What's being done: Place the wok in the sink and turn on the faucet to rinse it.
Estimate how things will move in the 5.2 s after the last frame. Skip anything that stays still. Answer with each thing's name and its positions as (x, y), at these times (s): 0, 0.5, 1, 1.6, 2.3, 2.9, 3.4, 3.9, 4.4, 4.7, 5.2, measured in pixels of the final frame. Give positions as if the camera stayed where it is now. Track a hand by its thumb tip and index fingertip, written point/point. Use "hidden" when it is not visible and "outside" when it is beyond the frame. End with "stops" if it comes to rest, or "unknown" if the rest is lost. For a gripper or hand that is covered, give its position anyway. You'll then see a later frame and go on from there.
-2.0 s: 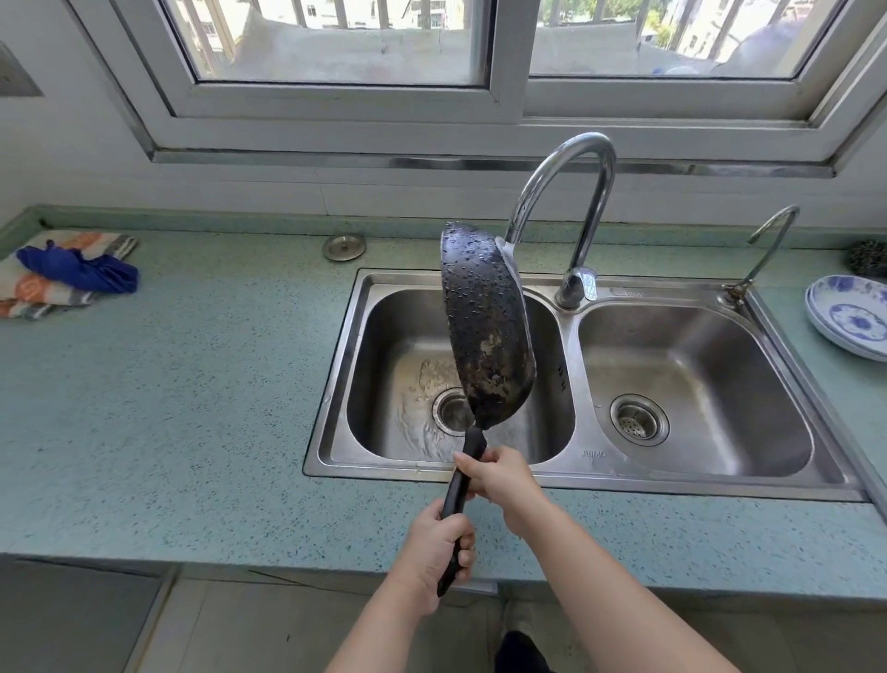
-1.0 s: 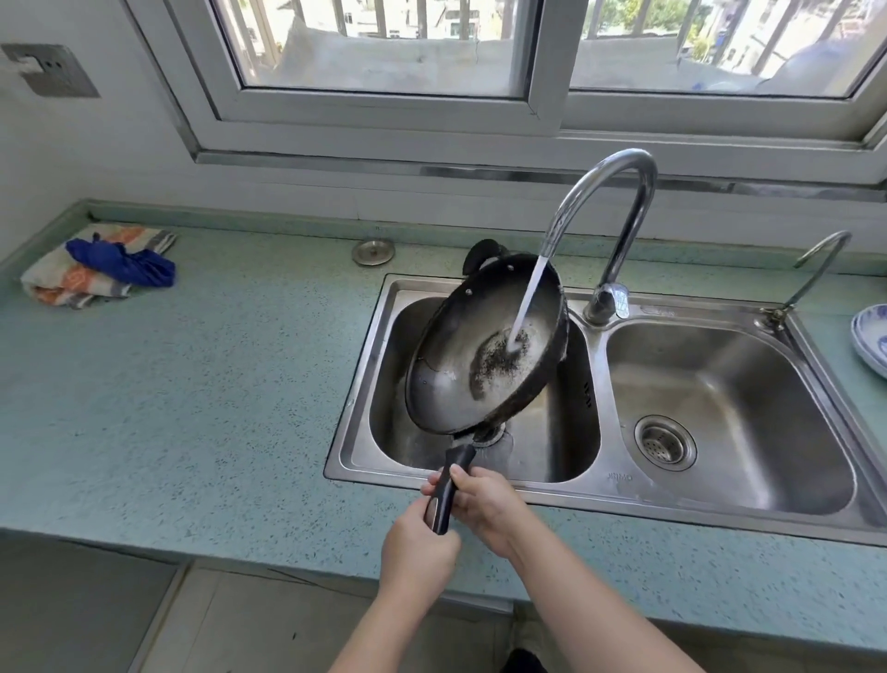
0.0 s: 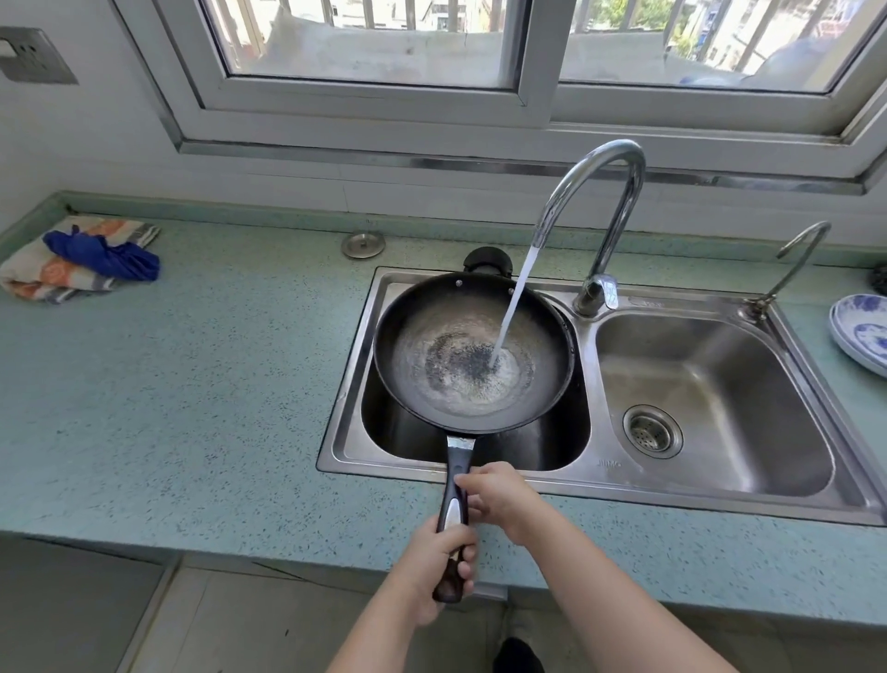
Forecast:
black wok with long handle: (474, 355) (467, 341) (433, 319) (441, 320) (457, 318) (457, 324) (498, 323) (518, 327) (520, 327) (518, 328) (511, 328)
left hand: (473, 545)/(474, 529) (461, 541)/(474, 517) (423, 522)/(423, 495) (435, 526)/(415, 468) (409, 519)/(392, 461) (405, 514)/(383, 455) (441, 511)/(424, 455) (463, 512)/(445, 456) (465, 512)/(447, 454) (463, 514)/(445, 457) (457, 518)/(439, 461)
right hand: (452, 480)/(458, 483) (435, 476)/(451, 479) (398, 456)/(402, 458) (410, 460)/(415, 463) (403, 451)/(397, 459) (403, 450)/(389, 459) (440, 446)/(427, 452) (461, 447)/(450, 453) (464, 447)/(453, 453) (463, 447)/(450, 454) (453, 451)/(440, 462)

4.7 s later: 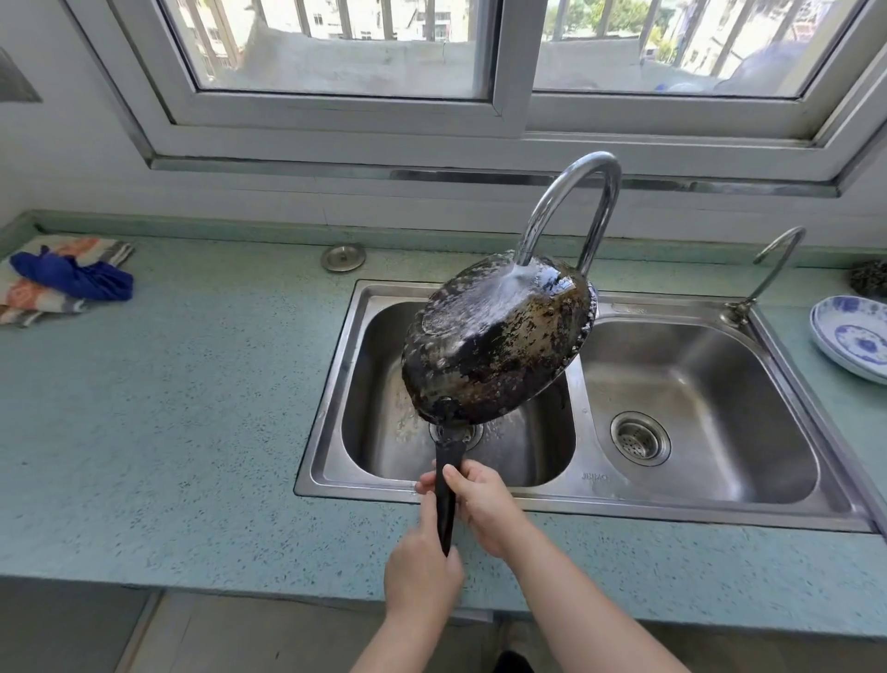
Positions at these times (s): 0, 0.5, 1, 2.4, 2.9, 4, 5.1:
black wok with long handle: (496, 343) (489, 342) (485, 341) (476, 342) (471, 347) (446, 335) (469, 372)
left hand: (444, 537)/(425, 477) (438, 541)/(419, 482) (435, 540)/(418, 481) (429, 545)/(408, 484) (411, 553)/(389, 489) (429, 558)/(429, 500) (485, 552)/(477, 561)
right hand: (442, 467)/(428, 475) (432, 471)/(418, 484) (430, 472)/(416, 486) (423, 475)/(409, 489) (406, 481)/(393, 495) (413, 474)/(411, 492) (453, 496)/(471, 499)

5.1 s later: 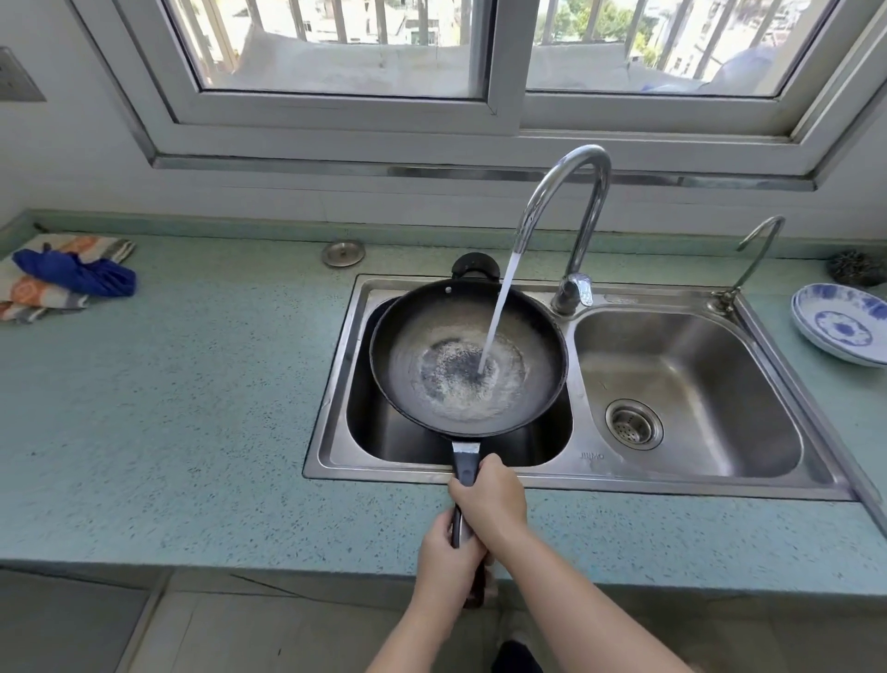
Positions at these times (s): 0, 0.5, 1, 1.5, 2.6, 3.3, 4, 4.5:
left hand: (490, 522)/(482, 531) (462, 504)/(436, 471) (519, 417)/(498, 396) (557, 386)/(542, 357) (524, 452)/(503, 445) (484, 525)/(454, 470) (484, 526)/(458, 482) (483, 526)/(477, 477)
right hand: (457, 474)/(475, 477) (467, 462)/(487, 458) (558, 398)/(567, 384) (582, 349)/(586, 309) (562, 390)/(569, 354) (497, 488)/(503, 454) (456, 496)/(451, 501) (468, 463)/(442, 480)

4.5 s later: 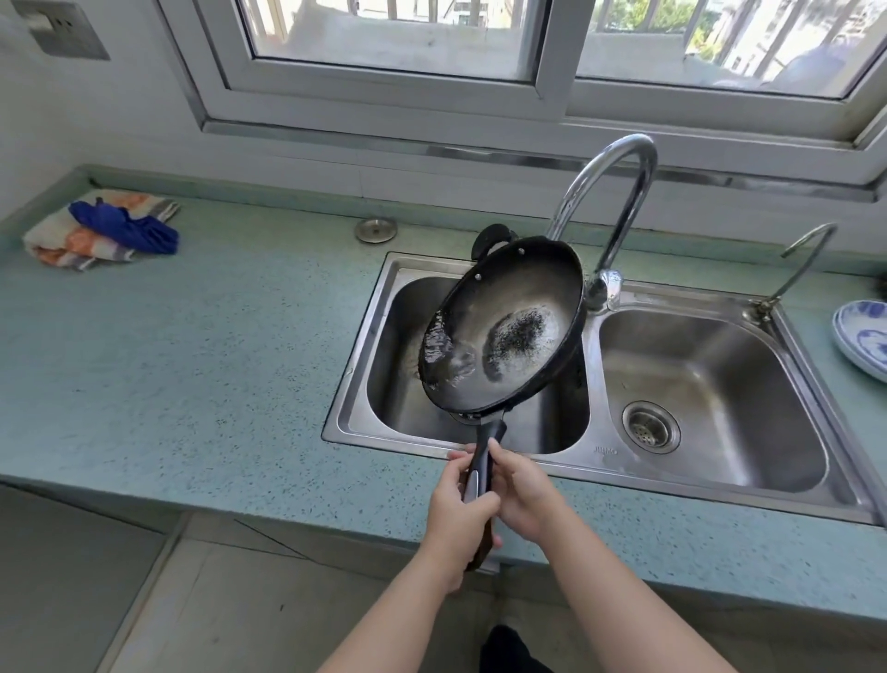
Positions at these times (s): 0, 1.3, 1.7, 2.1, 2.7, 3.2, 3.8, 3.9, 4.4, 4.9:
black wok with long handle: (502, 330) (500, 320) (499, 320) (497, 327) (488, 339) (487, 340) (497, 338) (497, 338) (489, 358) (486, 363)
left hand: (493, 502)/(490, 455) (468, 494)/(468, 463) (469, 515)/(481, 498) (472, 533)/(483, 513) (475, 554)/(485, 531) (475, 557)/(483, 534) (478, 543)/(490, 513) (482, 539)/(492, 518) (492, 546)/(489, 513) (522, 554)/(512, 531)
right hand: (483, 441)/(456, 454) (460, 443)/(459, 451) (458, 452)/(460, 458) (456, 465)/(461, 472) (455, 482)/(463, 487) (453, 482)/(461, 488) (462, 477)/(460, 483) (466, 475)/(462, 482) (474, 481)/(457, 496) (480, 493)/(468, 506)

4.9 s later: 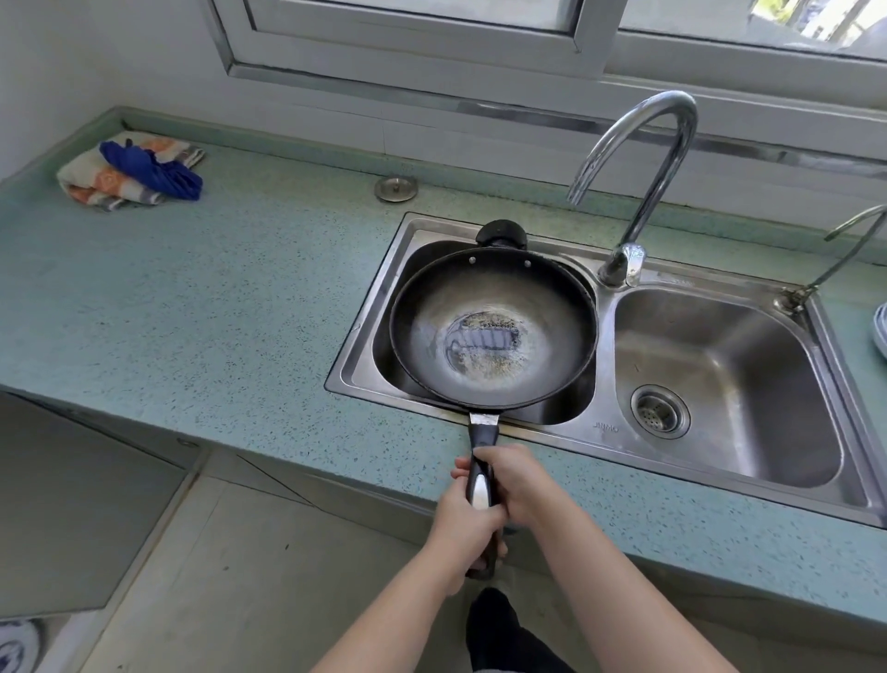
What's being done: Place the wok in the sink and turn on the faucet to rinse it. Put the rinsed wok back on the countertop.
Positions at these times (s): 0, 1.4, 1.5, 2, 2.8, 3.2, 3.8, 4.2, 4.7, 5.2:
black wok with long handle: (493, 330) (474, 325) (454, 322) (175, 433) outside outside outside outside outside outside
left hand: (506, 514)/(499, 492) (498, 526)/(494, 514) (488, 531)/(479, 507) (312, 666)/(280, 643) outside outside outside outside outside outside
right hand: (472, 453)/(459, 464) (455, 463)/(454, 476) (440, 469)/(437, 487) (243, 592)/(245, 612) outside outside outside outside outside outside

